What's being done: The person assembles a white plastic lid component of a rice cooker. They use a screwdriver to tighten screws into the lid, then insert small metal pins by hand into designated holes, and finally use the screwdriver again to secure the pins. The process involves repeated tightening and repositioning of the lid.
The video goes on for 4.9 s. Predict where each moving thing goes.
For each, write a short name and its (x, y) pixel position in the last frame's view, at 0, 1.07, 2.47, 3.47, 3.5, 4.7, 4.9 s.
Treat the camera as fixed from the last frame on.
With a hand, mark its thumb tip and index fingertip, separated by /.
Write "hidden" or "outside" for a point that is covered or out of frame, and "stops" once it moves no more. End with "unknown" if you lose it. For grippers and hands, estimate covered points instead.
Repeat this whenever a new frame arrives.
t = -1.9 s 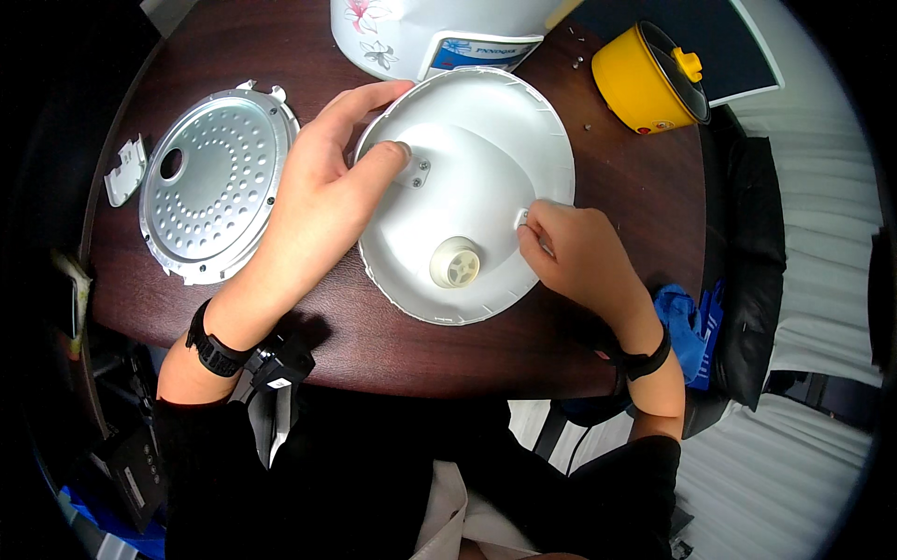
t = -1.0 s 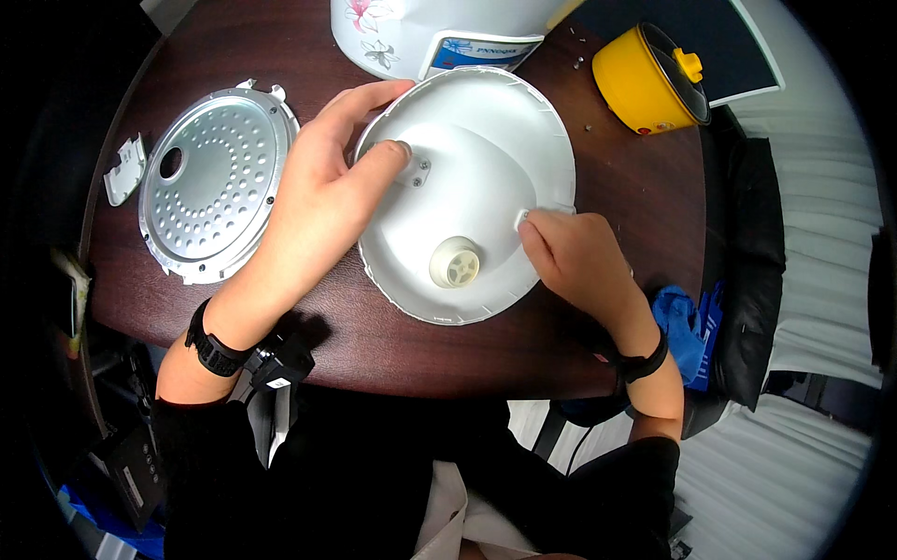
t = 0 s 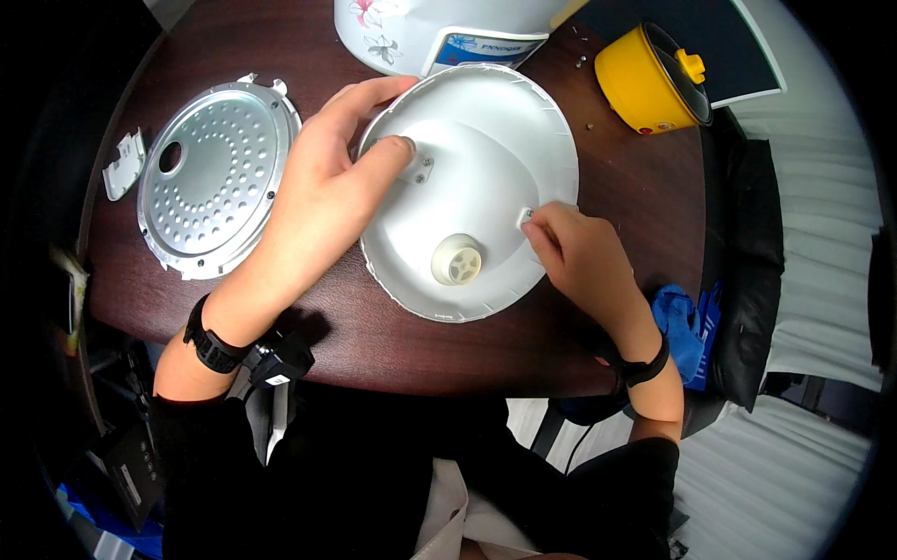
right hand: (529, 226)/(540, 230) (527, 229)/(541, 233) (524, 225)/(540, 236) (530, 221)/(540, 246) (531, 222)/(541, 248) (540, 233)/(539, 230) (527, 225)/(539, 236)

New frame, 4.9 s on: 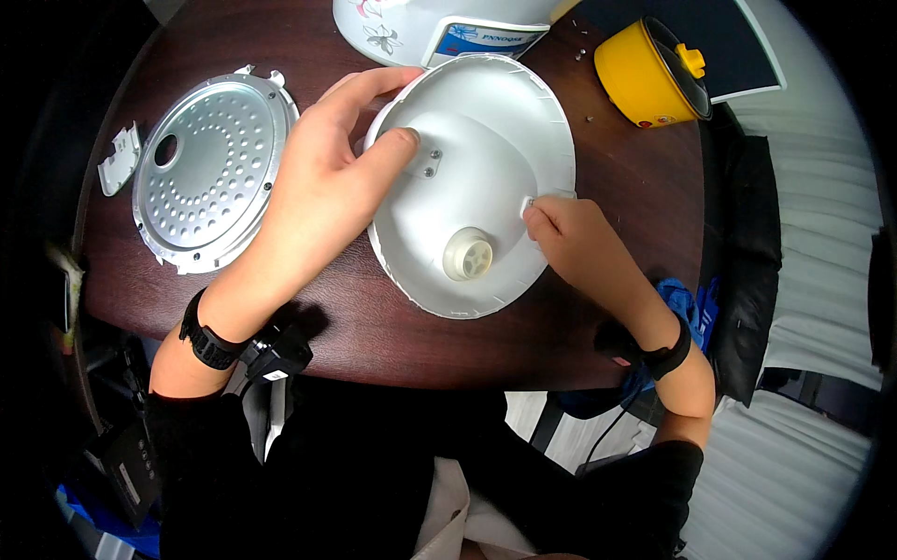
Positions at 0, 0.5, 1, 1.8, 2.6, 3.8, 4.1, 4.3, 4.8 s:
white plastic rice cooker lid: (469, 186) (468, 186) (469, 187) (467, 187) (477, 187) (480, 185) (482, 190) (486, 191) (499, 181)
gray-handled screwdriver: hidden hidden hidden hidden (591, 228) (576, 207) (596, 161) (625, 145) (602, 156)
small metal screw: hidden hidden (525, 211) hidden (534, 223) (536, 223) (539, 228) (542, 236) (531, 245)
left hand: (412, 133)/(421, 85) (410, 134)/(422, 85) (411, 144)/(420, 80) (410, 145)/(421, 84) (405, 156)/(428, 78) (426, 169)/(431, 87) (434, 182)/(437, 99) (433, 182)/(437, 103) (391, 111)/(435, 74)
right hand: (525, 216)/(537, 227) (529, 222)/(543, 221) (526, 210)/(537, 234) (530, 220)/(538, 220) (604, 242)/(617, 222) (591, 238)/(601, 205) (606, 195)/(625, 179) (600, 173)/(623, 164) (576, 170)/(571, 180)

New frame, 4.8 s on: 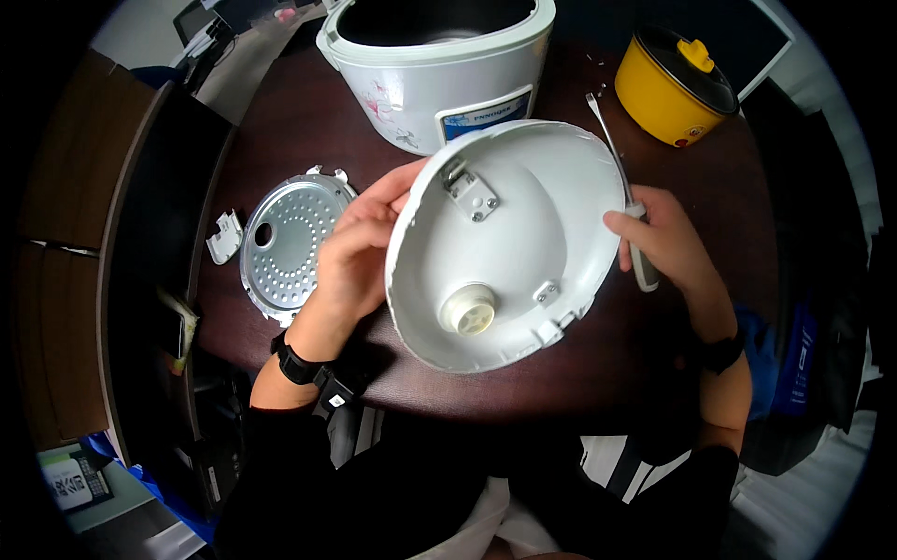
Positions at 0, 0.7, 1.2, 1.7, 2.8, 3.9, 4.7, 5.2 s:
white plastic rice cooker lid: (505, 245) (438, 266) (442, 273) (440, 275) (438, 274) (449, 283) (441, 272) (441, 268)
gray-handled screwdriver: (628, 193) (599, 204) (568, 263) (582, 258) (571, 254) (586, 288) (571, 299) (552, 324)
small metal screw: (541, 297) (469, 325) hidden hidden hidden hidden hidden hidden
left hand: (395, 212)/(443, 164) (425, 254)/(441, 196) (433, 253)/(450, 200) (438, 251)/(455, 201) (437, 250)/(456, 206) (436, 266)/(448, 230) (430, 263)/(433, 224) (435, 269)/(430, 225)
right hand: (605, 215)/(608, 224) (592, 219)/(587, 225) (577, 298)/(578, 258) (590, 282)/(598, 231) (608, 289)/(607, 240) (621, 322)/(625, 276) (599, 346)/(602, 293) (570, 365)/(564, 315)

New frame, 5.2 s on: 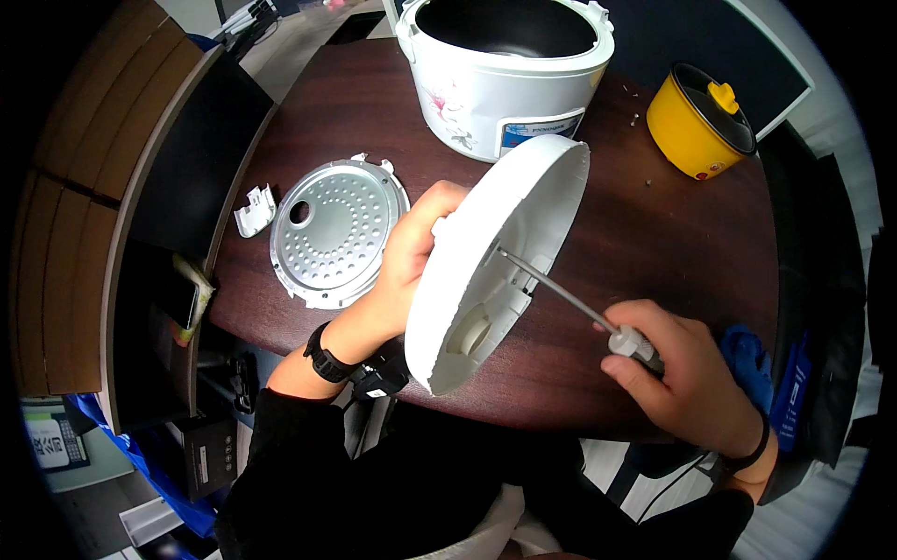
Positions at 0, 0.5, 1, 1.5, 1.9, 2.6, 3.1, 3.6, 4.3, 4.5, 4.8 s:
white plastic rice cooker lid: (495, 262) (497, 262) (496, 269) (496, 264) (494, 268) (492, 267) (493, 280) (491, 279) (522, 250) (524, 266) (530, 262)
gray-handled screwdriver: (596, 319) (591, 351) (599, 323) (581, 349) (596, 310) (565, 325) (604, 301) (553, 337) (574, 285) (585, 288) (591, 301)
left hand: (490, 262)/(487, 221) (493, 267)/(486, 222) (496, 272)/(486, 228) (487, 264)/(485, 228) (484, 269)/(484, 231) (486, 256)/(479, 233) (485, 258)/(489, 242) (479, 274)/(476, 248) (403, 335)/(507, 194) (461, 305)/(497, 185) (474, 313)/(500, 186)
right hand: (608, 357)/(604, 314) (616, 370)/(567, 382) (604, 370)/(616, 319) (596, 380)/(558, 381) (606, 352)/(617, 304) (580, 372)/(558, 346) (612, 324)/(635, 314) (555, 339)/(570, 395) (581, 304)/(610, 321) (595, 307)/(629, 315) (599, 322)/(635, 326)

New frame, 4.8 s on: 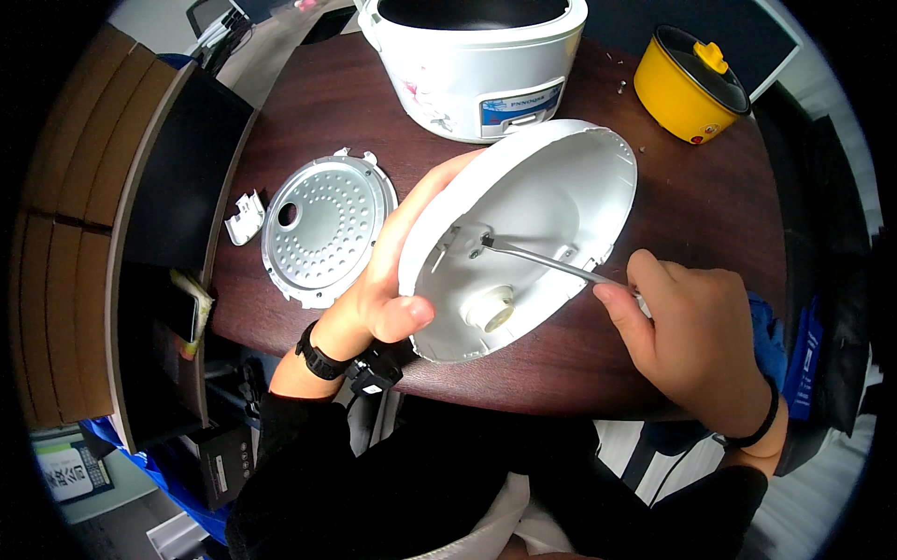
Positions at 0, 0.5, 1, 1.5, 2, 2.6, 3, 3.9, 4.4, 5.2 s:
white plastic rice cooker lid: (516, 239) (519, 236) (502, 219) (489, 208) (487, 204) (489, 205) (485, 203) (491, 212) (491, 218) (496, 221)
gray-handled screwdriver: (589, 276) (609, 270) (556, 274) (541, 283) (521, 292) (563, 253) (551, 248) (639, 248) (620, 258) (606, 256)
left hand: (453, 299)/(481, 163) (466, 309)/(478, 160) (462, 303)/(458, 151) (449, 307)/(441, 153) (451, 301)/(443, 148) (449, 296)/(448, 146) (438, 297)/(441, 143) (421, 236)/(457, 164) (418, 232)/(469, 163) (443, 270)/(473, 155)
right hand: (599, 298)/(638, 301) (622, 277)/(663, 291) (565, 293)/(595, 314) (546, 300)/(582, 321) (528, 296)/(551, 355) (564, 267)/(607, 272) (564, 267)/(607, 282) (661, 295)/(658, 246) (649, 288)/(658, 245) (633, 297)/(643, 253)

